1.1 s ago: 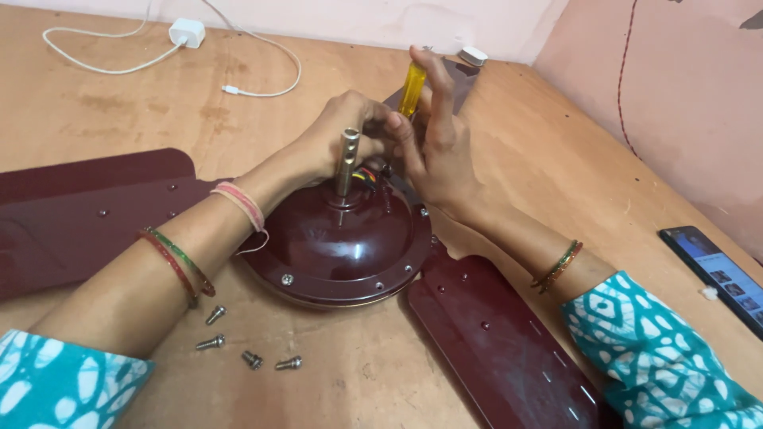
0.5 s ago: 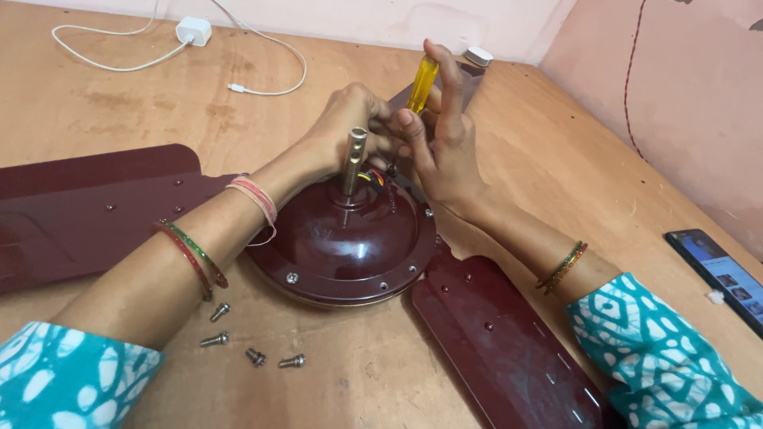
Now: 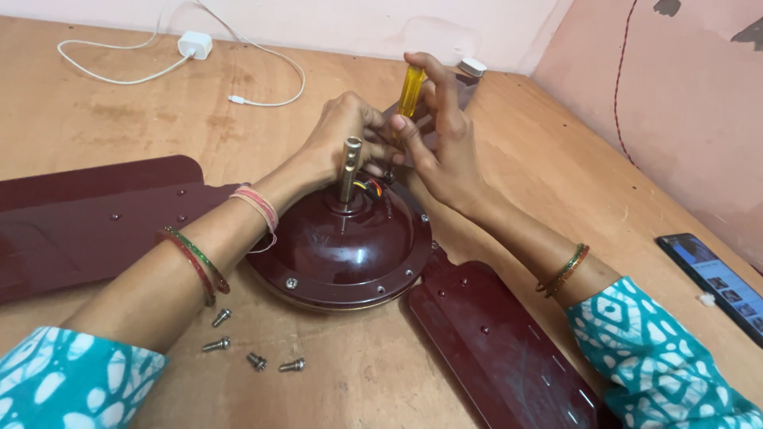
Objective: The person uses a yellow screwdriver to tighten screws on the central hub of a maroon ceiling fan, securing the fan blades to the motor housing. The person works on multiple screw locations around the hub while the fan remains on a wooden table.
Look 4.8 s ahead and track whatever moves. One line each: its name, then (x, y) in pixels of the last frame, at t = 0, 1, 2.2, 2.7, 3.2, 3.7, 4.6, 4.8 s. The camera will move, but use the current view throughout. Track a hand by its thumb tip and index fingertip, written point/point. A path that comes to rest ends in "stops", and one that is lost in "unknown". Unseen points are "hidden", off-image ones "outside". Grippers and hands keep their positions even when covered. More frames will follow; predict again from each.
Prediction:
left hand: (392, 150)/(397, 141) (395, 147)/(399, 146) (398, 142)/(402, 142) (399, 143)/(404, 146) (408, 138)/(415, 134) (409, 139)/(410, 136) (403, 127)/(410, 123) (405, 130)/(410, 130)
right hand: (396, 115)/(419, 59) (405, 94)/(420, 64) (389, 114)/(425, 56) (393, 111)/(424, 63) (395, 113)/(421, 64) (394, 104)/(423, 63) stops

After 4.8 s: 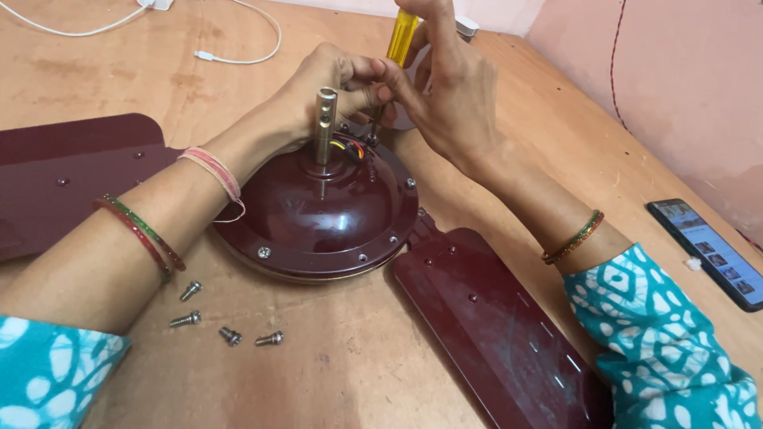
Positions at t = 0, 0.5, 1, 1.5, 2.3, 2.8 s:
right hand: (380, 62)/outside (383, 46)/(413, 6) (396, 44)/(411, 14) (383, 40)/outside (411, 43)/(383, 73) (407, 44)/(399, 53)

